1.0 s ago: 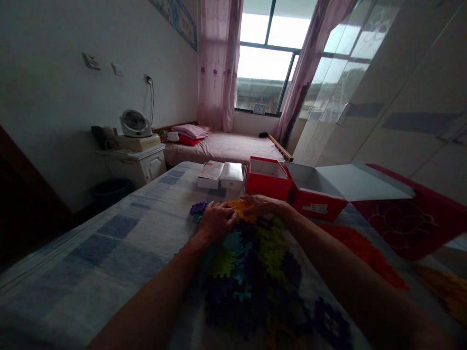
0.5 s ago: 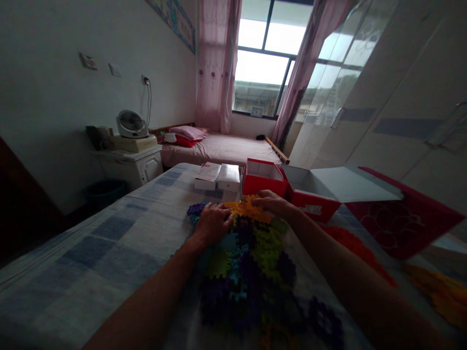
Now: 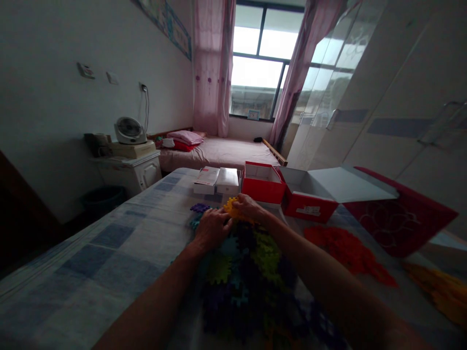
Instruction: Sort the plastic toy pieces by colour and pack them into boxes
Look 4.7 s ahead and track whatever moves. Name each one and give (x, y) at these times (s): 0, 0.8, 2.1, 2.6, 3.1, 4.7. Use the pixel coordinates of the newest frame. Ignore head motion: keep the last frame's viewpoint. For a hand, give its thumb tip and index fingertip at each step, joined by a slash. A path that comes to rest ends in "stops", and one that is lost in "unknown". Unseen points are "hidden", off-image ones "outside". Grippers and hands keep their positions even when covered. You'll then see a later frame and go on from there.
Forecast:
bunch of yellow plastic gears: (234, 207) (260, 216) (293, 224) hidden hidden hidden
right hand: (234, 204)/(235, 202) (257, 214)/(263, 212) (294, 219)/(295, 218) unknown

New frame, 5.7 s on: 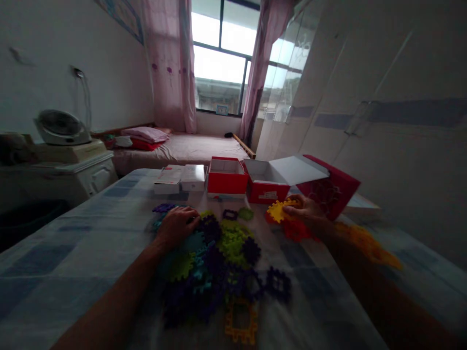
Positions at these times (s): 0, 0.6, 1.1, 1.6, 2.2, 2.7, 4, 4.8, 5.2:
bunch of yellow plastic gears: (278, 211) (355, 233) hidden hidden hidden hidden hidden hidden hidden
yellow square toy frame: (241, 319) (241, 319) (241, 319) (241, 319) (241, 319) (241, 319) (344, 242) hidden hidden
bunch of purple gears and frames: (277, 284) (277, 284) (277, 284) (277, 284) (277, 284) (284, 284) (277, 267) (280, 259) (254, 252)
left hand: (199, 218)/(200, 221) (200, 216)/(199, 219) (176, 196)/(178, 197) (181, 208)/(186, 206) (171, 206)/(178, 210) stops
right hand: (283, 206)/(286, 200) (363, 224)/(369, 225) (296, 218)/(294, 210) (220, 260)/(213, 244) (284, 272)/(278, 269) (281, 284)/(279, 275) (339, 251)/(340, 251) (282, 268)/(272, 252) (256, 255)/(255, 245)

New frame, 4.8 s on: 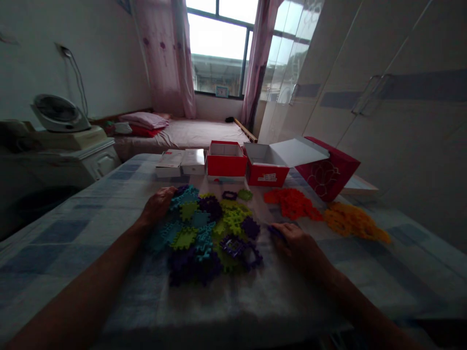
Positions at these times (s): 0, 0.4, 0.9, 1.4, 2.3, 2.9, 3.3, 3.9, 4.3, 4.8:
bunch of purple gears and frames: (276, 233) (251, 227) (251, 228) (263, 218) (255, 259) (240, 249) (240, 256) (349, 247) (343, 247) (340, 251)
right hand: (277, 240)/(268, 226) (252, 229)/(252, 221) (247, 237)/(252, 222) (268, 223)/(263, 204) (260, 268)/(254, 257) (242, 250)/(240, 243) (242, 261)/(240, 248) (345, 242)/(345, 235) (347, 230)/(336, 231) (334, 225)/(326, 215)

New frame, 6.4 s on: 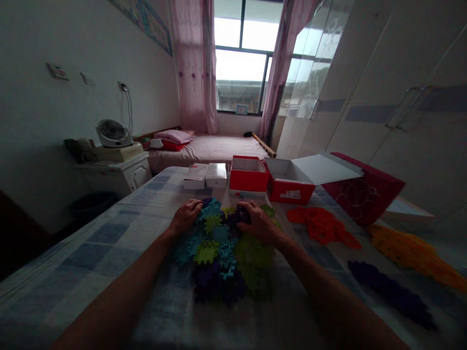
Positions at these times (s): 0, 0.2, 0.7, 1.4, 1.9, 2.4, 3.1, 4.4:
bunch of purple plastic gears: (240, 217) (238, 221) (237, 225) (250, 202) (250, 204) (248, 203) (255, 195) (364, 278)
left hand: (202, 204)/(205, 204) (202, 203)/(204, 203) (202, 204)/(204, 204) (202, 204)/(205, 204) (202, 203)/(205, 204) (202, 204)/(205, 204) (202, 204)/(205, 204) (215, 211)/(216, 205)
right hand: (240, 226)/(236, 206) (242, 231)/(234, 211) (241, 231)/(232, 219) (254, 205)/(254, 195) (251, 206)/(252, 202) (248, 210)/(249, 205) (256, 202)/(254, 196) (251, 212)/(245, 207)

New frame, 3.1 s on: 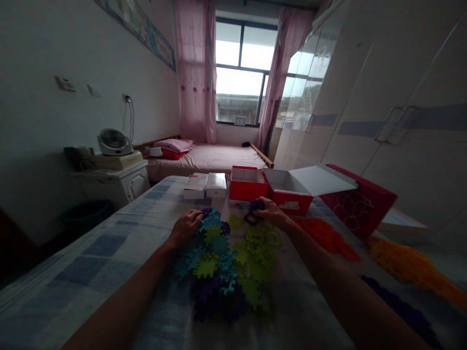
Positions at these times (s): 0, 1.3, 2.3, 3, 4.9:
bunch of purple plastic gears: (255, 206) (367, 293) hidden hidden hidden
bunch of purple plastic gears: (225, 227) (225, 227) (224, 229) (227, 227) (216, 230)
left hand: (202, 215)/(205, 215) (216, 222)/(216, 217) (205, 217)/(205, 221) (205, 217)/(207, 219) (196, 212)/(199, 210)
right hand: (256, 214)/(254, 207) (251, 224)/(245, 219) (229, 226)/(222, 224) (232, 227)/(225, 224) (217, 233)/(216, 233)

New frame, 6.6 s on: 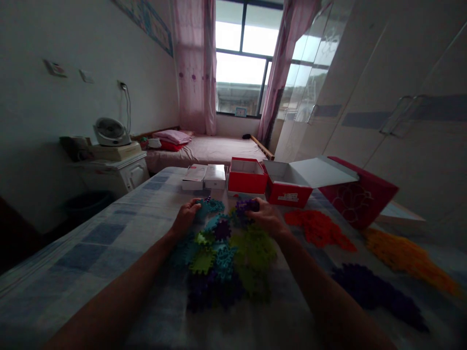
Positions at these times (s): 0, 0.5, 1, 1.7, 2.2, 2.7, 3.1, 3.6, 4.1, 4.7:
bunch of purple plastic gears: (247, 206) (250, 200) (230, 222) (352, 242) (383, 280) (371, 278) hidden hidden hidden hidden
bunch of teal plastic gears: (212, 205) (212, 213) (211, 215) (220, 220) (220, 220) (220, 220) (220, 220) (220, 220) (220, 220) hidden
small purple square piece: hidden (212, 203) (212, 203) (212, 203) (212, 203) (212, 203) (212, 203) (221, 208) (241, 199) (237, 228)
left hand: (203, 204)/(206, 202) (207, 206)/(210, 208) (209, 207)/(211, 208) (209, 207)/(210, 209) (209, 208)/(209, 210) (214, 207)/(218, 208) (197, 197)/(203, 202) (197, 199)/(203, 205) (198, 200)/(204, 206) (224, 229)/(226, 219)
right hand: (246, 212)/(248, 206) (248, 201)/(250, 203) (231, 219)/(235, 221) (347, 235)/(346, 228) (386, 268)/(386, 263) (385, 249)/(379, 241) (232, 210)/(229, 197) (227, 207)/(221, 201) (249, 201)/(247, 197) (244, 229)/(244, 227)

